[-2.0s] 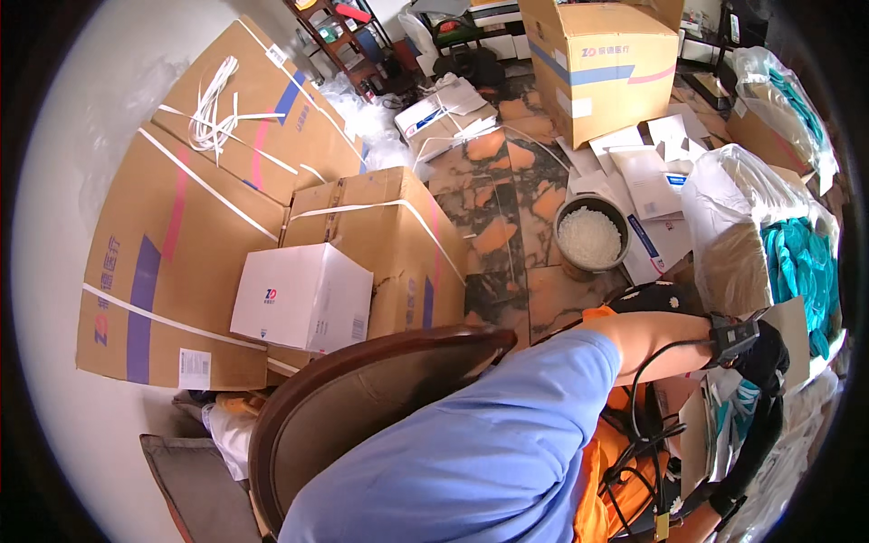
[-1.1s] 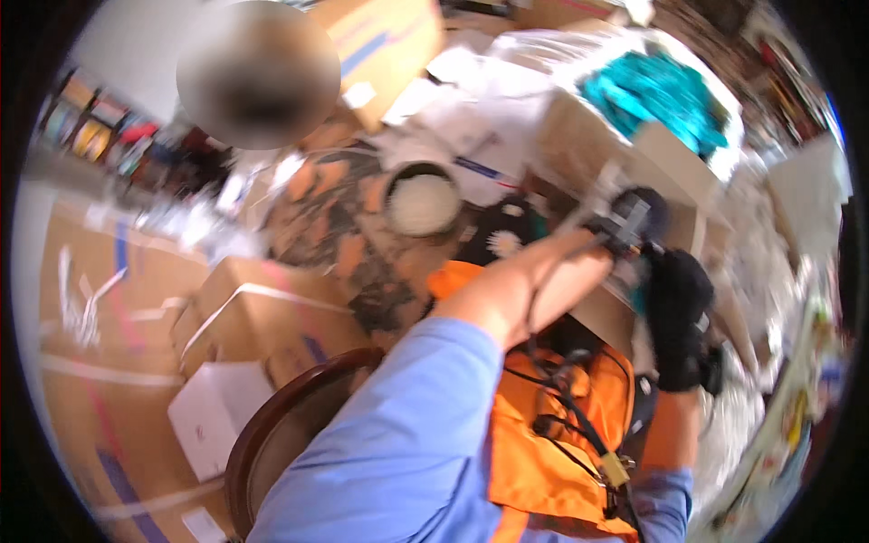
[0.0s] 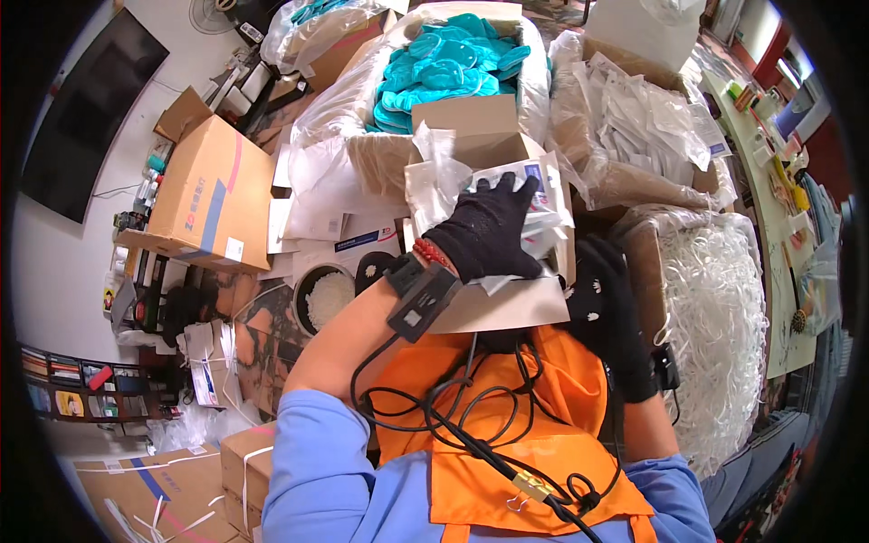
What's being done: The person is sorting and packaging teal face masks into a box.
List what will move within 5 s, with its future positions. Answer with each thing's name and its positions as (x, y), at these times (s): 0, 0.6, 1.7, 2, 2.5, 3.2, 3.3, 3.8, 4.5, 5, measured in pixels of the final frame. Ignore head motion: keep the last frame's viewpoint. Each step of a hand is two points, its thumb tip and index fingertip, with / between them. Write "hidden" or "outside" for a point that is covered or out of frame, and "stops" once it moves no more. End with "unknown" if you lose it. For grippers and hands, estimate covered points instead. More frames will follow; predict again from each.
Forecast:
stack of plastic mask packets: (502, 217) (485, 201) (467, 171) (465, 196) (476, 205) (479, 198) (503, 194) (536, 183) (547, 187) (544, 193)
left hand: (533, 266)/(529, 177) (496, 205)/(488, 166) (460, 201)/(453, 151) (448, 241)/(467, 183) (444, 149)/(451, 143) (398, 173)/(408, 163) (409, 173)/(414, 162) (468, 202)/(462, 188) (476, 196)/(464, 190) (489, 209)/(486, 204)
right hand: (571, 304)/(585, 250) (538, 290)/(534, 272) (511, 223)/(530, 164) (497, 204)/(507, 130) (493, 181)/(505, 159) (529, 179)/(541, 179) (543, 179)/(557, 178) (591, 186)/(589, 174) (609, 197)/(606, 187) (602, 198)/(594, 192)

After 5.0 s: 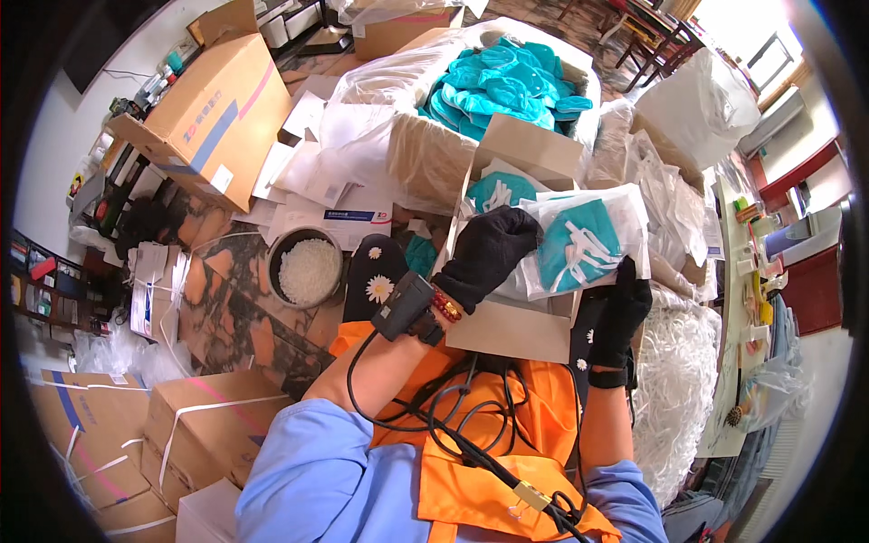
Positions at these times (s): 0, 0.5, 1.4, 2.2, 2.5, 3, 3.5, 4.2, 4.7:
stack of plastic mask packets: (584, 242) (592, 241) (612, 247) (604, 252) (603, 254) (654, 254) (631, 269) (641, 276) (639, 252)
bunch of teal face masks: hidden hidden hidden hidden hidden (532, 228) (514, 212) (514, 212) (531, 223)
left hand: (535, 238)/(531, 232) (517, 225)/(508, 228) (559, 245)/(560, 226) (553, 249)/(550, 238) (545, 249)/(546, 247) (508, 216)/(500, 208) (590, 272)/(579, 256) (589, 249)/(578, 237) (522, 220)/(509, 214)
right hand: (628, 263)/(621, 255) (629, 270)/(624, 267) (638, 277)/(632, 265) (633, 281)/(624, 267) (639, 279)/(628, 268) (680, 290)/(671, 272) (661, 274)/(657, 258) (645, 276)/(644, 262) (644, 280)/(654, 267)

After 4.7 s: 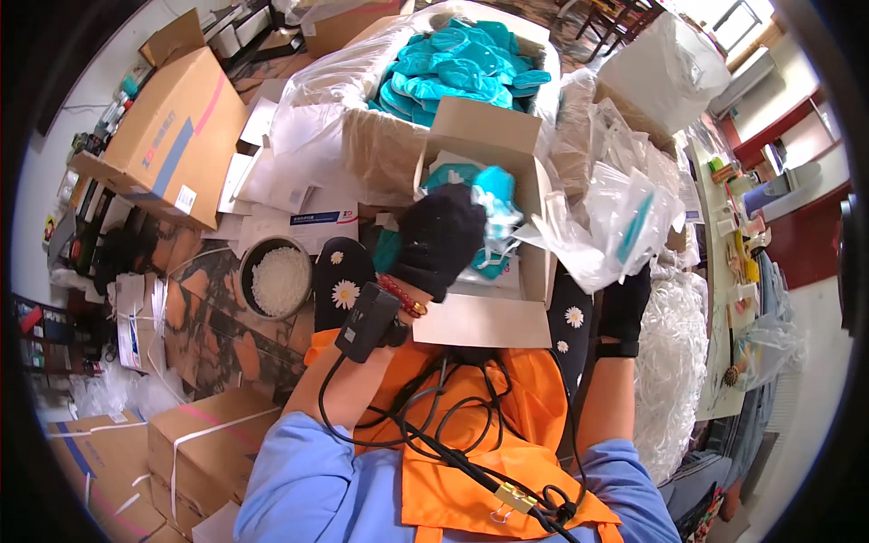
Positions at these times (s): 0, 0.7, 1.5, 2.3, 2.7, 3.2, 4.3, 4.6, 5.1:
stack of plastic mask packets: (614, 228) (599, 223) (594, 223) (664, 198) (681, 140) (659, 177) hidden hidden hidden
single plastic mask packet: (455, 174) hidden hidden hidden hidden (470, 193) (583, 137) (638, 144) (629, 144)
bunch of teal face masks: (492, 210) (476, 196) (476, 196) (476, 196) (476, 196) (476, 196) (476, 196) (498, 220) (503, 199)
teal face mask: hidden hidden (546, 241) (503, 224) (511, 247) (511, 247) (511, 247) (522, 233) (505, 207)
left hand: (484, 207)/(469, 202) (561, 252)/(561, 229) (537, 254)/(527, 247) (465, 226)/(457, 217) (454, 174)/(450, 164) (468, 191)/(451, 175) (447, 186)/(439, 154) (504, 258)/(524, 231) (476, 221)/(490, 173)
right hand: (622, 256)/(631, 240) (630, 245)/(615, 233) (628, 247)/(615, 242) (671, 252)/(687, 240) (689, 193)/(685, 173) (570, 199)/(565, 192) (614, 159)/(607, 163) (649, 174)/(655, 172) (608, 190)/(602, 177)

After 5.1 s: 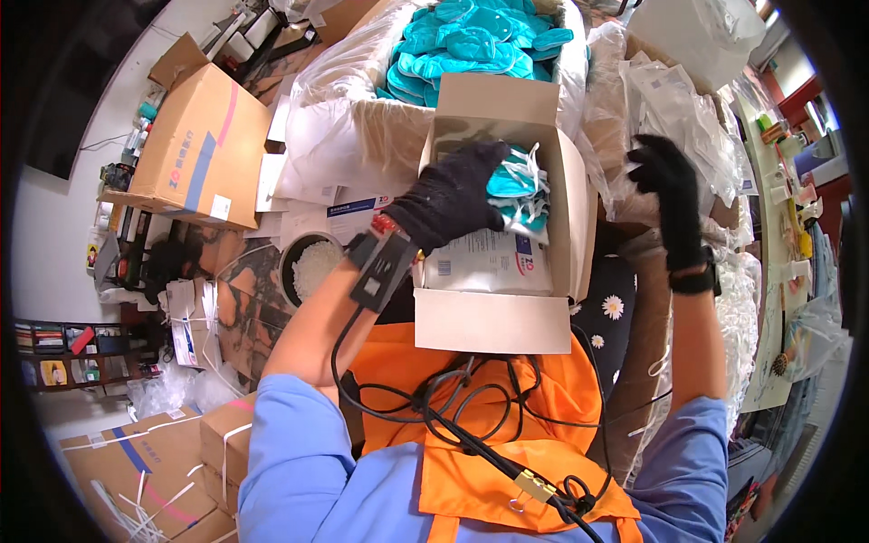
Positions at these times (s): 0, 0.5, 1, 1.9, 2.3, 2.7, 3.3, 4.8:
bunch of teal face masks: (519, 187) (485, 192) stops
second stack of plastic mask packets: (489, 261) (472, 238) (486, 221) (477, 206) (478, 250) (481, 261) (484, 259) (492, 277)
left hand: (497, 210)/(507, 155) (431, 246)/(438, 211) (460, 246)/(461, 206) (465, 224)/(457, 200) (470, 208)/(466, 201) (487, 200)/(485, 197) (504, 203)/(502, 198) (483, 253)/(491, 237)
right hand: (646, 164)/(638, 149) (513, 281)/(507, 227) (523, 230)/(517, 206) (506, 207)/(503, 200) (497, 211)/(498, 198) (493, 226)/(490, 223) (507, 223)/(519, 224) (537, 287)/(534, 262)

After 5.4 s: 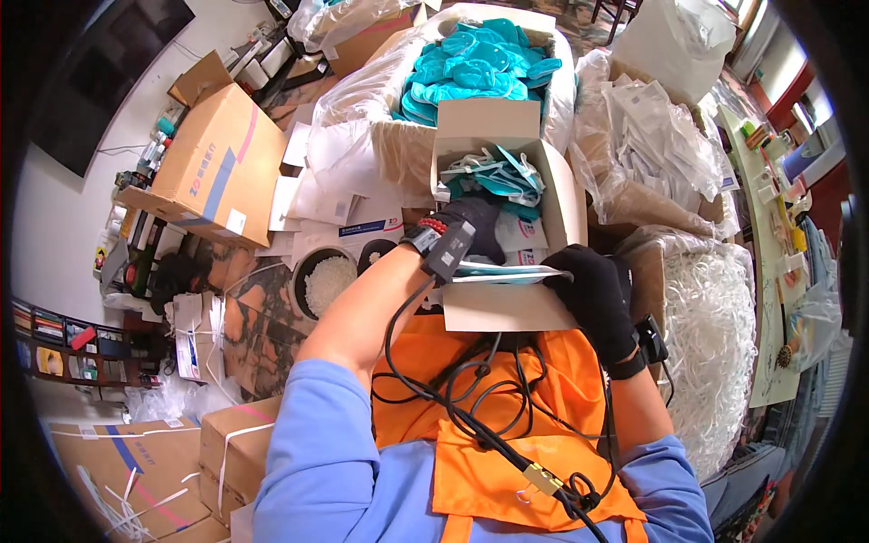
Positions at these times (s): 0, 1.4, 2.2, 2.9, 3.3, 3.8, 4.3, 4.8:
second stack of plastic mask packets: (505, 273) (520, 218) (524, 215) (637, 176) (647, 198) (630, 183) (706, 145) (669, 141)
second bunch of teal face masks: hidden hidden hidden (496, 202) (483, 205) (506, 175) (503, 189) (500, 180)
third stack of plastic mask packets: hidden hidden hidden hidden hidden hidden (501, 262) (520, 265)
left hand: (498, 251)/(513, 195) (512, 192)/(509, 180) (460, 158)/(480, 149) (492, 225)/(485, 207) (504, 197)/(487, 158) (500, 180)/(502, 177) (478, 182)/(461, 158) (489, 294)/(504, 247)
right hand: (556, 278)/(552, 263) (553, 199)/(564, 172) (592, 210)/(593, 204) (686, 202)/(688, 183) (673, 224)/(685, 197) (656, 233)/(665, 198) (701, 192)/(717, 175) (674, 180)/(673, 173)

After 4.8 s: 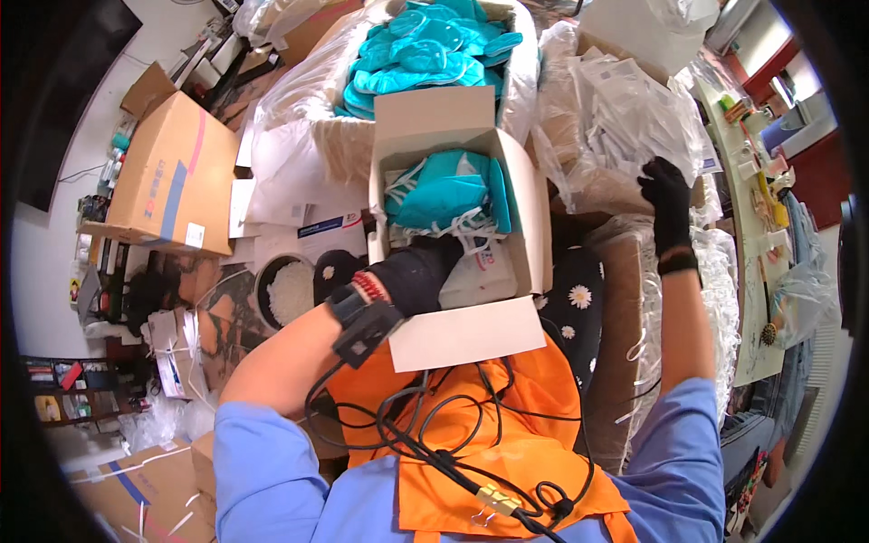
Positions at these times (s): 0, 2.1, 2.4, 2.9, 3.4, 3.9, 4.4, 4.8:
third stack of plastic mask packets: (478, 274) (444, 274) (417, 268) (444, 276) (432, 268) (452, 280) (476, 238) (461, 254)
left hand: (447, 305)/(461, 252) (430, 207)/(434, 194) (419, 185)/(419, 181) (455, 211)/(454, 211) (421, 191)/(412, 194) (463, 224)/(470, 212) (436, 185)/(441, 178) (435, 200)/(446, 178)
right hand: (651, 166)/(650, 157) (439, 231)/(439, 226) (439, 279)/(449, 277) (449, 241)/(459, 235) (449, 298)/(459, 295) (482, 240)/(495, 236) (453, 327)/(452, 317) (469, 236)/(478, 217)

